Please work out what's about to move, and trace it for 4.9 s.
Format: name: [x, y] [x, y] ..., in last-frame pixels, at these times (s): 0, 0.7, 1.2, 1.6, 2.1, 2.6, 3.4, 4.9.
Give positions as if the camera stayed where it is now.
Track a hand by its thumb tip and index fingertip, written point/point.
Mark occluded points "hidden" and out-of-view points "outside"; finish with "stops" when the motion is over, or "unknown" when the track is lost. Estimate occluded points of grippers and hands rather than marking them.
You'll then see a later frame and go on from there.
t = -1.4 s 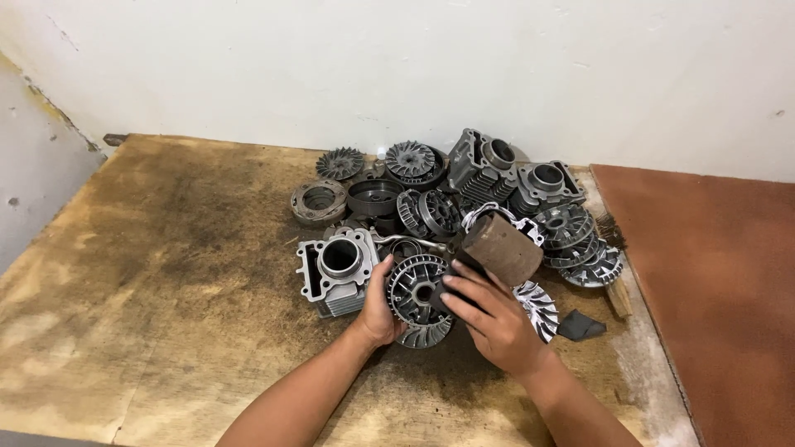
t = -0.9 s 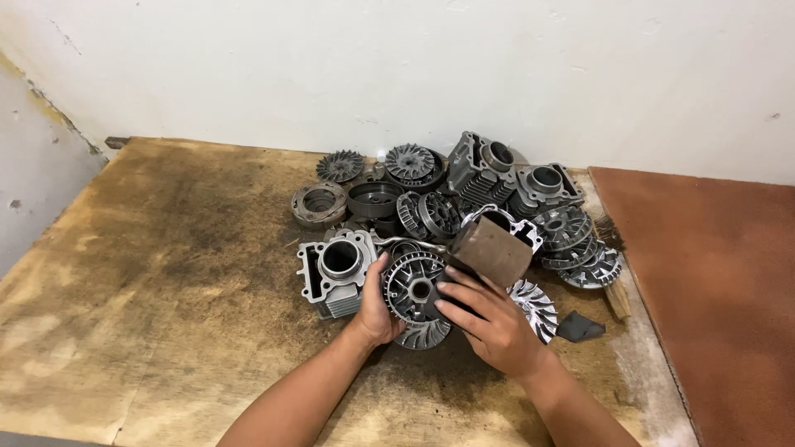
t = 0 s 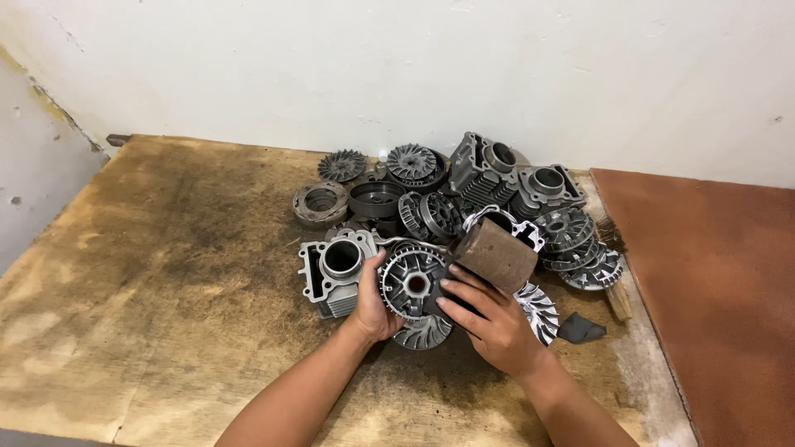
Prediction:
round finned metal variator pulley: [416, 283] [413, 282] [414, 283] [409, 277] [411, 279] [406, 274] [402, 269] [405, 268]
brown block with dark sandpaper: [489, 263] [492, 263] [492, 260] [488, 259] [486, 267] [476, 276] [464, 285] [503, 255]
left hand: [379, 252]/[421, 254] [377, 249]/[415, 250] [376, 250]/[418, 251] [372, 246]/[413, 248] [373, 244]/[419, 249] [362, 239]/[413, 245] [356, 239]/[408, 237] [359, 242]/[406, 236]
right hand: [453, 313]/[438, 301] [457, 313]/[442, 302] [455, 309]/[440, 297] [456, 311]/[438, 298] [456, 312]/[436, 302] [449, 315]/[430, 314] [446, 332]/[424, 326] [463, 297]/[451, 291]

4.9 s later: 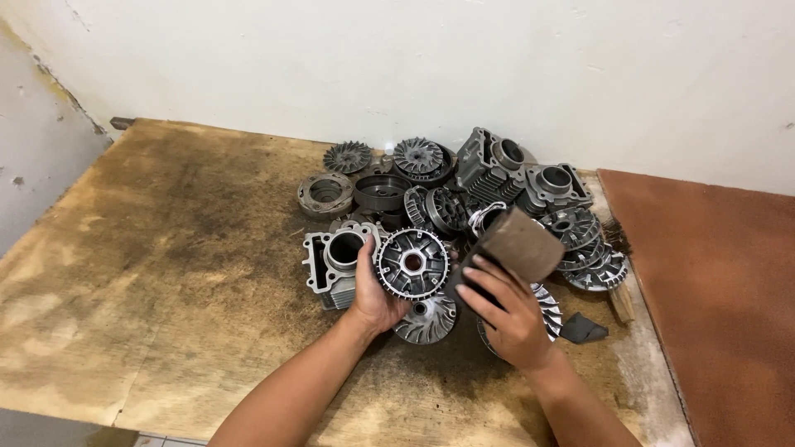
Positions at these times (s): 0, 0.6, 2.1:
brown block with dark sandpaper: [513, 253] [498, 266] [472, 278]
right hand: [470, 294]/[459, 288] [464, 304]/[446, 299] [440, 319]/[425, 315]

